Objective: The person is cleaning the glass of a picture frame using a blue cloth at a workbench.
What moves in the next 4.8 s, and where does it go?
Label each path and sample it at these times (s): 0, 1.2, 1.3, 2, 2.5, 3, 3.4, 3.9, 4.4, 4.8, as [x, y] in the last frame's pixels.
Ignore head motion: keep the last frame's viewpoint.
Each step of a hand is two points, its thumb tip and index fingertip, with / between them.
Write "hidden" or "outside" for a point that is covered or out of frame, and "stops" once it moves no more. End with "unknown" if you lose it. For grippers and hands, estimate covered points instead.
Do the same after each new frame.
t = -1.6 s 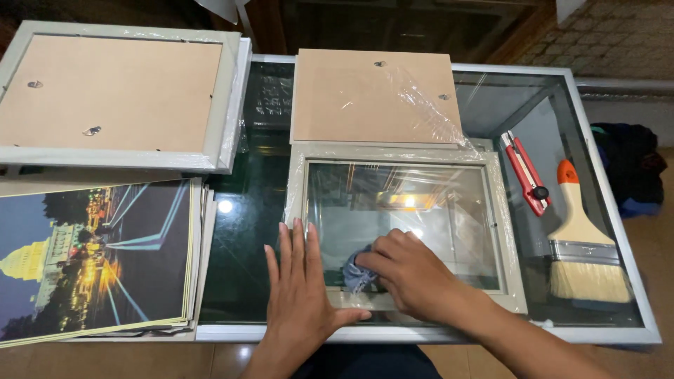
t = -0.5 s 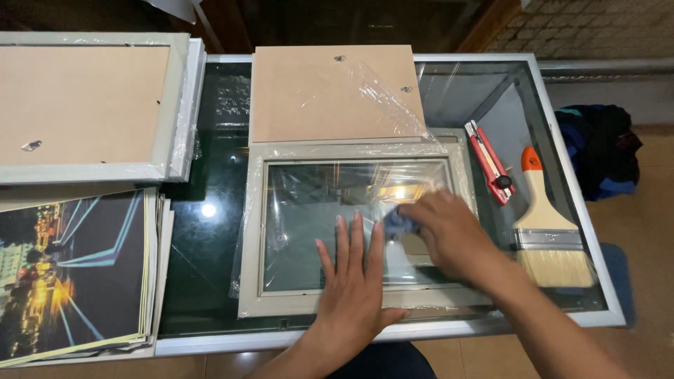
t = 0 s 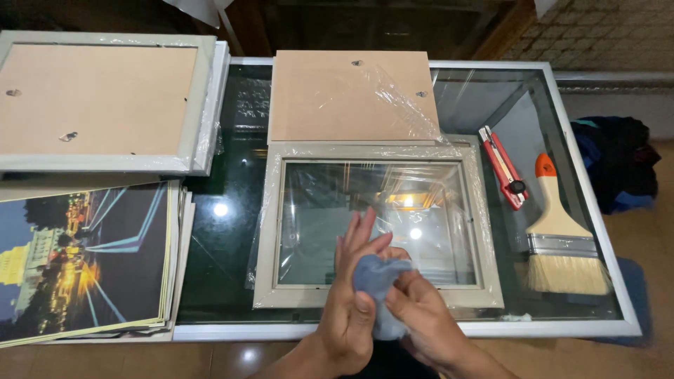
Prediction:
blue cloth: [379, 290] hidden hidden [458, 176] [460, 225] [448, 233] [435, 261] [401, 234] [310, 243] [395, 201]
left hand: [363, 295]/[390, 235] [375, 176]/[368, 173] [394, 176]/[387, 171] [453, 186]/[448, 174] [454, 235]/[458, 217] [447, 231]/[453, 200] [378, 260]/[349, 194] [322, 312]/[264, 226] [319, 312]/[251, 224] [327, 315]/[255, 229]
right hand: [387, 290]/[377, 260] [466, 178]/[472, 163] [466, 177]/[472, 162] [466, 181]/[469, 165] [466, 177]/[473, 160] [480, 191]/[481, 154] [435, 265]/[430, 231] [401, 250]/[411, 237] [302, 239]/[307, 232] [404, 223]/[413, 205]

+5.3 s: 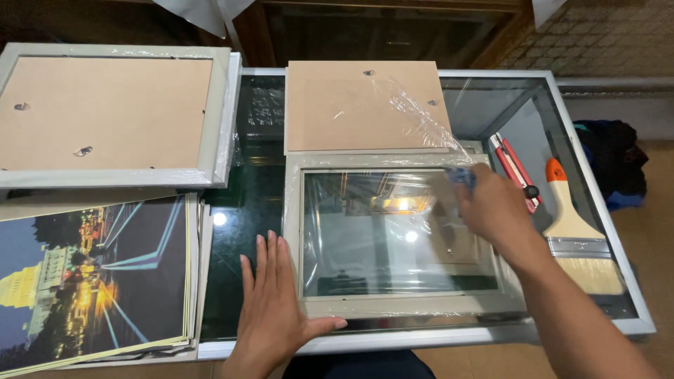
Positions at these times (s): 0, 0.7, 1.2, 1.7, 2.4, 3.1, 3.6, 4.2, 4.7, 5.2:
blue cloth: [461, 179] [314, 223] [360, 182] [377, 296] [409, 292] [442, 280] [423, 308] [324, 170] [333, 175] [401, 177]
gray picture frame with glass: [400, 232] [400, 232] [400, 232] [400, 232] [400, 232] [400, 232] [400, 232] [390, 227] [385, 231] [385, 232]
left hand: [346, 323]/[280, 238] [349, 323]/[281, 241] [384, 341]/[327, 240] [391, 324]/[336, 239] [418, 319]/[381, 240] [453, 316]/[420, 234] [438, 328]/[434, 275] [327, 182]/[314, 167] [338, 182]/[324, 177] [407, 186]/[391, 179]
right hand: [461, 186]/[473, 181] [329, 225]/[312, 210] [376, 187]/[362, 168] [391, 297]/[373, 284] [430, 296]/[410, 279] [457, 287]/[439, 264] [415, 287]/[433, 265] [481, 177]/[491, 162] stops

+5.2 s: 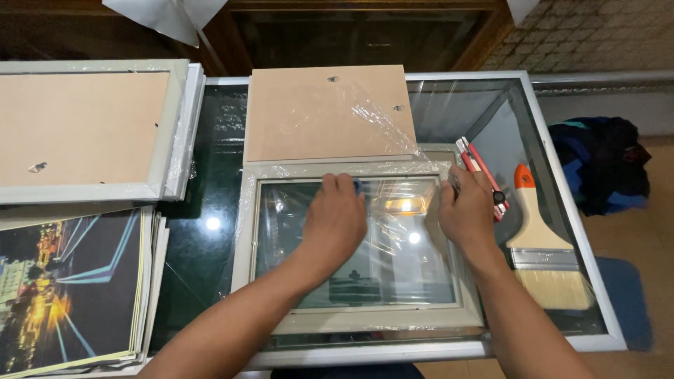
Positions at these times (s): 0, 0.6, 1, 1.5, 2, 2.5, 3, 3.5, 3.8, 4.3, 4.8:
blue cloth: [356, 187] [429, 191] [433, 241] [412, 292] [286, 288] [332, 334] [374, 246] [238, 253] [404, 227] [275, 228] [258, 199]
left hand: [361, 197]/[346, 190] [422, 202]/[422, 185] [427, 250]/[432, 231] [411, 295]/[424, 281] [300, 282]/[307, 244] [319, 294]/[272, 233] [239, 266]/[240, 235] [238, 264]/[222, 228] [238, 266]/[229, 234] stops
right hand: [445, 185]/[453, 170] [442, 189]/[446, 175] [445, 180]/[452, 169] [443, 184]/[450, 170] [431, 199]/[446, 168] [356, 306]/[340, 279] [378, 241]/[408, 244] [257, 243]/[271, 246] [420, 218]/[433, 216] [298, 214]/[306, 211] [291, 207]/[305, 201]

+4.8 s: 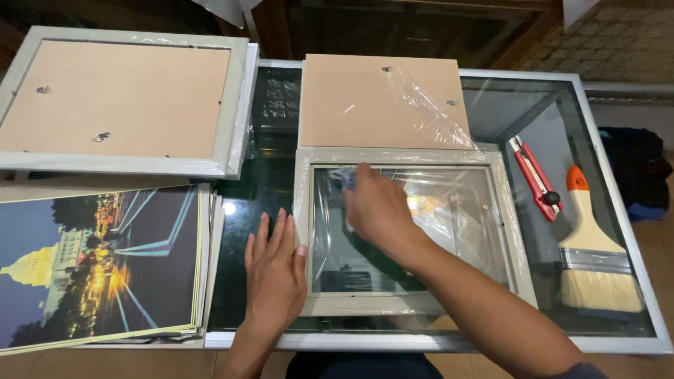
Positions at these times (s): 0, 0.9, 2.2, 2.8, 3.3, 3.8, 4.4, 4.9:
blue cloth: [343, 179] [379, 216] [474, 252] [542, 107] [574, 115] stops
clear plastic wrap: [419, 111] [419, 111] [419, 111] [419, 111] [412, 108] [421, 91] [399, 97] [397, 114]
left hand: [300, 248]/[292, 217] [382, 317]/[336, 230] [449, 311]/[431, 226] [342, 212]/[308, 167] [341, 145]/[312, 117] [346, 124]/[313, 105] [334, 127]/[310, 110] [325, 133]/[300, 120]
right hand: [349, 191]/[361, 187] [397, 213]/[371, 199] [467, 257]/[444, 240] [524, 116]/[543, 102] [444, 150]/[458, 125] [484, 110]/[506, 72] [478, 146]/[476, 136] [439, 171]/[443, 140]

